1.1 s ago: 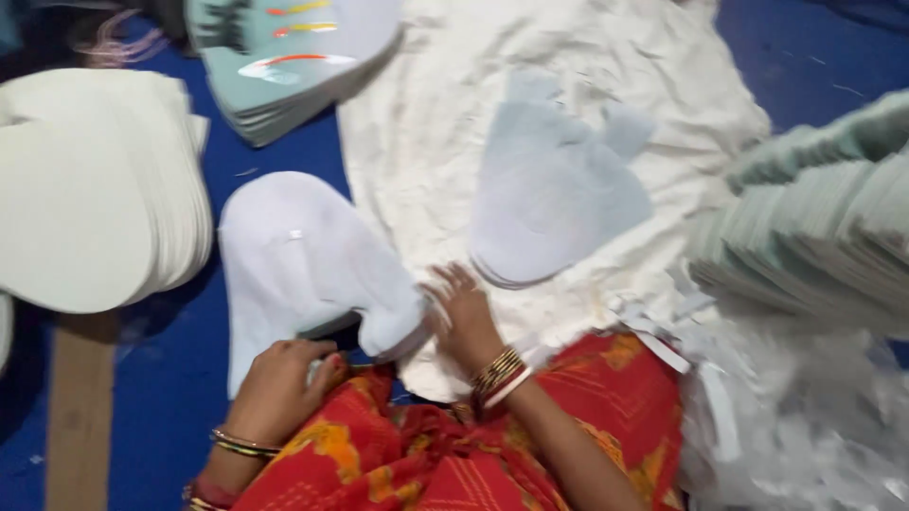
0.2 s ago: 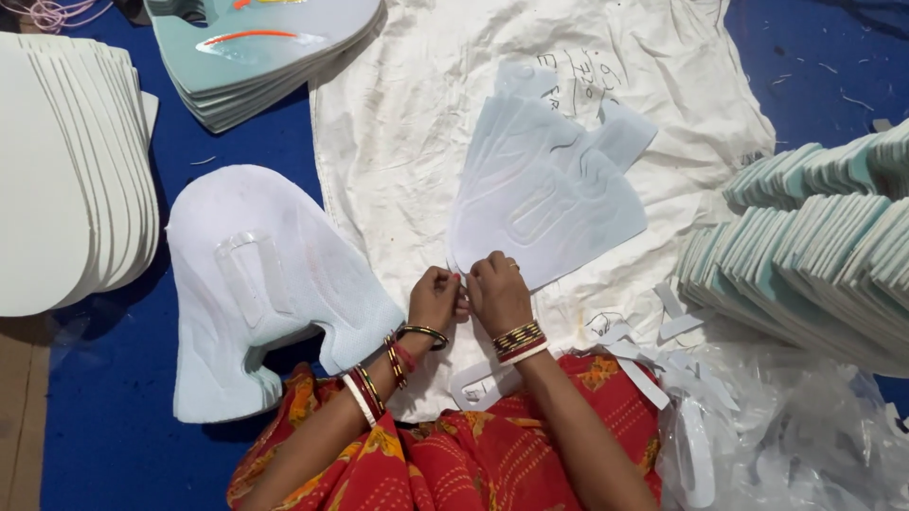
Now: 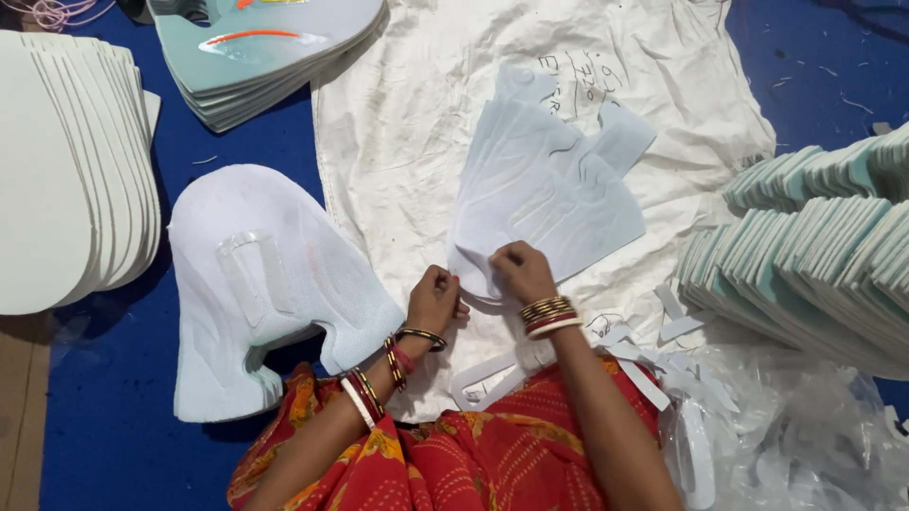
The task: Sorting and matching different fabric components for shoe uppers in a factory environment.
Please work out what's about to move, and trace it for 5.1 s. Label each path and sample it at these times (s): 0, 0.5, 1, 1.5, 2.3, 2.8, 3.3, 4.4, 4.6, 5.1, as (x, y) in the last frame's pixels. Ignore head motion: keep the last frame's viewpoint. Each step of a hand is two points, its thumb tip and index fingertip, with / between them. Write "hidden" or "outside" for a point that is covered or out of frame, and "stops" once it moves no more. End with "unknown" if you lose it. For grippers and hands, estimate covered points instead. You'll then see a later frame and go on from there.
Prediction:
pale blue and white shoe upper with orange and yellow stripes: (552, 199) (545, 195) (549, 195) (542, 195) (537, 190) (552, 192) (550, 176) outside outside (428, 205)
left hand: (458, 277)/(454, 283) (471, 273)/(467, 270) (469, 276)/(466, 277) (454, 272)/(455, 272) (459, 271)/(460, 276) (458, 277)/(456, 279) (480, 285)/(477, 249) (475, 288)/(464, 247) (498, 261)/(470, 193) (334, 318)/(358, 236)
right hand: (494, 259)/(495, 261) (483, 266)/(480, 269) (497, 256)/(498, 256) (466, 274)/(473, 270) (465, 269)/(473, 269) (531, 223)/(534, 230) (490, 246)/(503, 228) unknown

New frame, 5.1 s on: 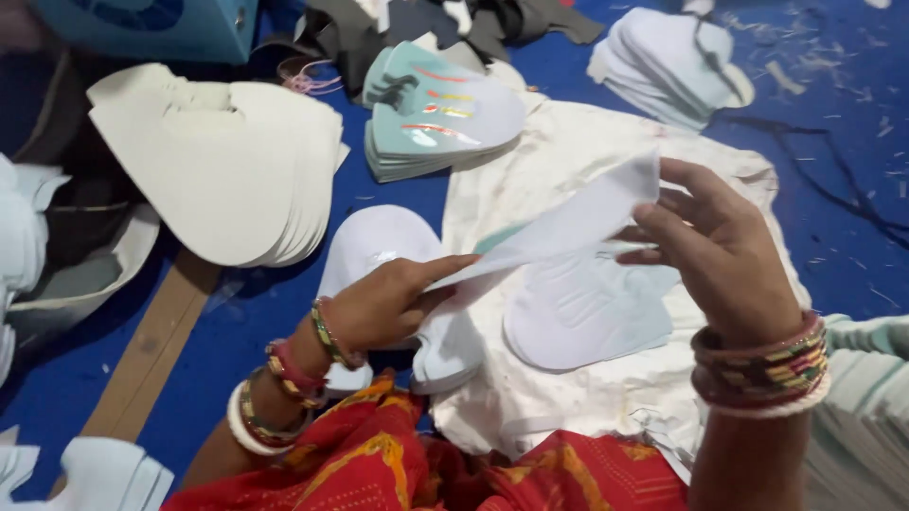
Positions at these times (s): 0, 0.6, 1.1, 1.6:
pale blue and white shoe upper with orange and yellow stripes: (554, 231) (377, 294) (365, 298) (373, 299)
left hand: (452, 299)/(486, 250) (329, 300)/(320, 250) (323, 330)/(292, 275) (282, 337)/(268, 302)
right hand: (644, 206)/(641, 170) (452, 287)/(446, 271) (420, 303)/(446, 271) (526, 405)/(524, 395)

